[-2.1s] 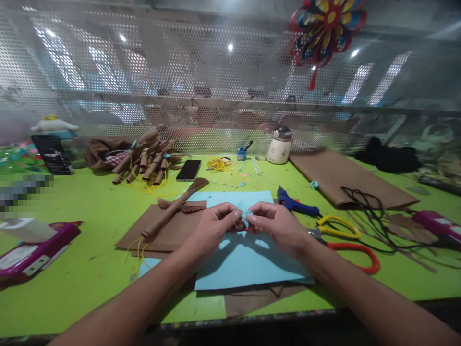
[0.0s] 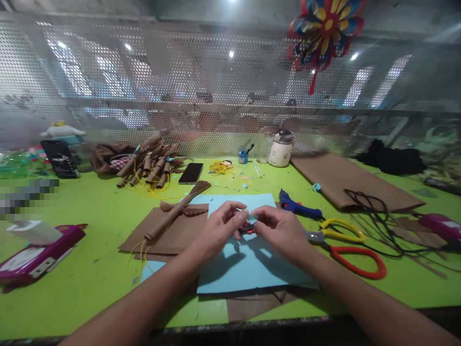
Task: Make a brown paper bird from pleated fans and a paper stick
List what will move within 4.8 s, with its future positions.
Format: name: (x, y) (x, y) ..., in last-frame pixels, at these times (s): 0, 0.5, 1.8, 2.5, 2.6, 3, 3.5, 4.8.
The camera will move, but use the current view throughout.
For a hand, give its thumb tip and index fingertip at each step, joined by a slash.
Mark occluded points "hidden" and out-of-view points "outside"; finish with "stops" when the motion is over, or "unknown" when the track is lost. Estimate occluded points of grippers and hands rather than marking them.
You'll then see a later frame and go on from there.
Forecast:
left hand: (250, 213)/(248, 212) (257, 227)/(251, 222) (241, 213)/(239, 220) (249, 224)/(243, 232) (247, 221)/(242, 231) (245, 218)/(247, 227) (254, 236)/(257, 243) (243, 213)/(237, 217)
right hand: (251, 223)/(248, 221) (251, 220)/(254, 227) (249, 220)/(252, 226) (259, 202)/(254, 214) (255, 209)/(253, 219) (261, 206)/(255, 214) (256, 223)/(256, 228) (255, 214)/(254, 222)

